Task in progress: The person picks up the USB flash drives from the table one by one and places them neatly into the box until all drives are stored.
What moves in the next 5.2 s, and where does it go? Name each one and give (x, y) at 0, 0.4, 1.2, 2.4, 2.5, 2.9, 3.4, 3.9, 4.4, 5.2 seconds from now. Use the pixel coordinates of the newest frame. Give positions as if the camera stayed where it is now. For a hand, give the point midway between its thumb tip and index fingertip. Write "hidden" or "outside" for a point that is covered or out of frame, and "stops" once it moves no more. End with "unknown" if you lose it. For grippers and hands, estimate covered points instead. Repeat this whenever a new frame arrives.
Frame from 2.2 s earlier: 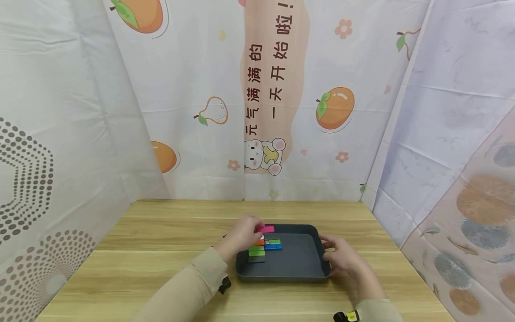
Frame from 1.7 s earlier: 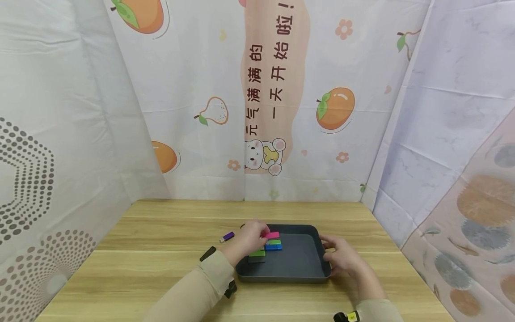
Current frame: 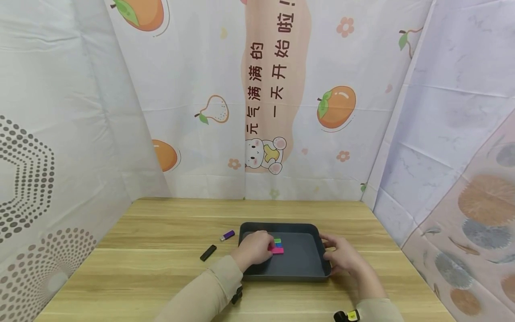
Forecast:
left hand: (270, 255) (269, 255) (264, 234) (232, 230) (229, 231) (220, 236) (213, 244) (207, 254) (203, 256) (200, 255)

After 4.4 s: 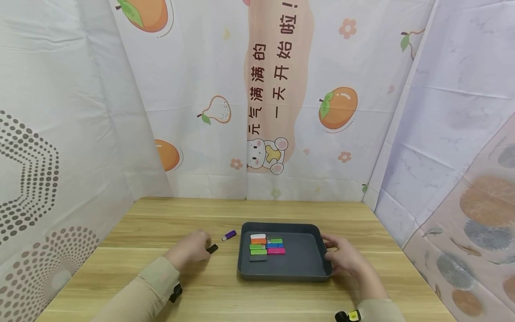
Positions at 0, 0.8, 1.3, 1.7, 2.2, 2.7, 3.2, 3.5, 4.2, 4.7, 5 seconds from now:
black USB flash drive: (212, 249) (211, 248) (211, 248) (212, 244) (219, 235) (228, 235) (245, 235) (252, 237) (268, 242) (274, 247) (276, 250)
left hand: (205, 255) (202, 255) (201, 255) (204, 251) (214, 242) (225, 239) (241, 239) (250, 241) (264, 248) (271, 253) (272, 255)

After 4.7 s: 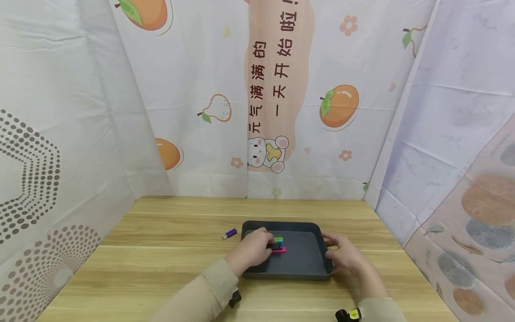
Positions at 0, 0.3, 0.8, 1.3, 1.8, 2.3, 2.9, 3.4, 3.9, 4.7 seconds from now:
black USB flash drive: (274, 246) (276, 249) (279, 252) stops
left hand: (271, 251) (273, 254) (275, 257) (275, 258) (274, 259) (275, 250) (264, 226) (246, 209) (234, 213) (228, 236)

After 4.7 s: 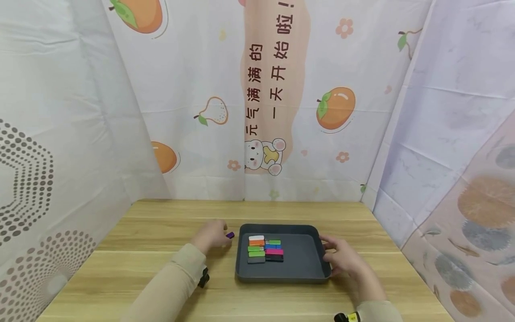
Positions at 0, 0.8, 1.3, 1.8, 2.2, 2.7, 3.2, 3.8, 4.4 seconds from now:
purple USB flash drive: (230, 235) (231, 236) (229, 237) (228, 228) (233, 223) (244, 229) (252, 242) (258, 254) (261, 261)
left hand: (225, 240) (223, 242) (223, 242) (224, 235) (229, 230) (241, 234) (248, 248) (253, 260) (255, 267)

